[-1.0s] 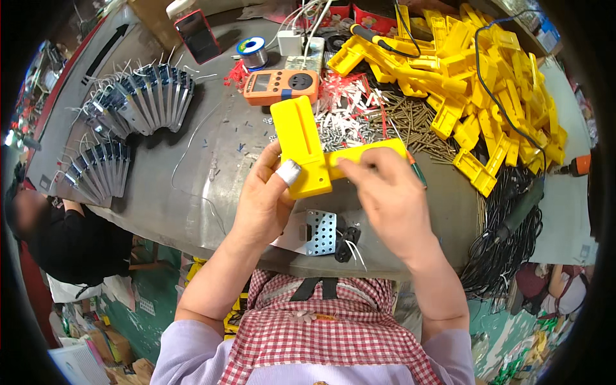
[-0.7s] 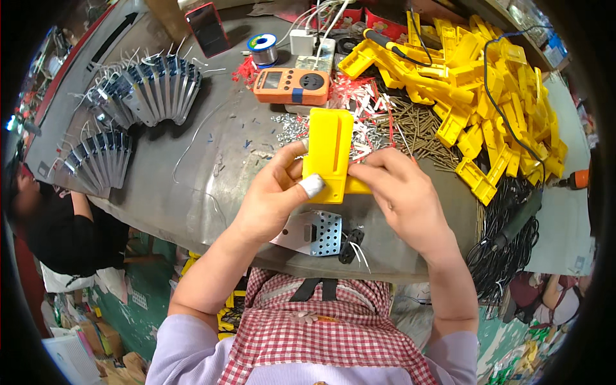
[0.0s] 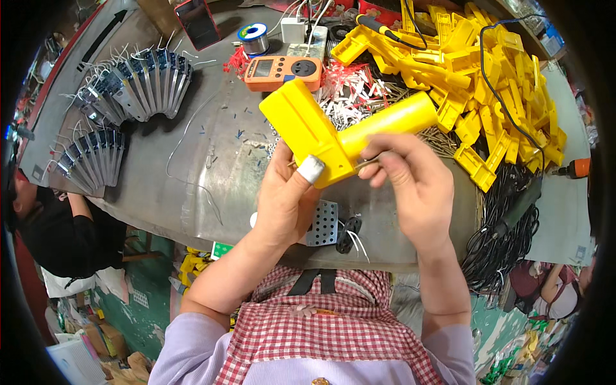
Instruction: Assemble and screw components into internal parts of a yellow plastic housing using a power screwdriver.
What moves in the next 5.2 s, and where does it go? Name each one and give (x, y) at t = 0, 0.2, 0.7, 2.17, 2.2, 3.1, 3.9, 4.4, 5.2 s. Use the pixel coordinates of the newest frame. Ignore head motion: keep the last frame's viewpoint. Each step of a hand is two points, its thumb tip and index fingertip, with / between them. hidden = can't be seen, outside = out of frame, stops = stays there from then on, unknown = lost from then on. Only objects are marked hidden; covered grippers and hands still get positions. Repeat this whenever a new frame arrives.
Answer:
yellow plastic housing with handle: (329, 137) (329, 135) (338, 228) (371, 224) (371, 224) (371, 218) (365, 216) stops
metal heating plate with perforated bracket: (318, 224) (318, 224) (284, 216) (274, 224) (272, 224) (282, 224) (301, 227) (301, 227) (277, 224)
dark green power screwdriver: (517, 210) (517, 210) (517, 210) (516, 213) (510, 213) (456, 221) (454, 216) stops
left hand: (319, 163)/(316, 125) (327, 168)/(305, 128) (356, 243)/(373, 207) (332, 258)/(342, 211) (334, 257)/(344, 211) (346, 255)/(347, 206) (277, 185)/(288, 178) (315, 224)/(313, 217) (318, 229)/(329, 213)
right hand: (366, 168)/(365, 158) (373, 154)/(376, 154) (378, 261)/(367, 240) (530, 212)/(527, 181) (525, 215)/(518, 174) (486, 211)/(476, 192) (484, 207)/(473, 187) (482, 215)/(472, 195) (490, 215)/(482, 192)

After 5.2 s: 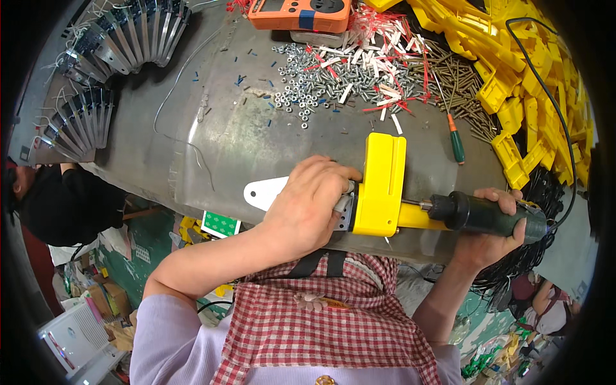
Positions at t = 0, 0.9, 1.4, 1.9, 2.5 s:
yellow plastic housing with handle: (387, 194) (395, 185) stops
metal heating plate with perforated bracket: (279, 195) (333, 194) stops
dark green power screwdriver: (486, 216) (485, 232) (478, 230) stops
left hand: (329, 203)/(346, 188) (338, 176)/(333, 133) (319, 187)/(320, 180) (322, 212)/(323, 209) (320, 216)/(321, 209)
right hand: (521, 224)/(519, 195) (518, 236)/(516, 207) (515, 234)/(511, 201) (513, 235)/(509, 207) (514, 233)/(509, 201)

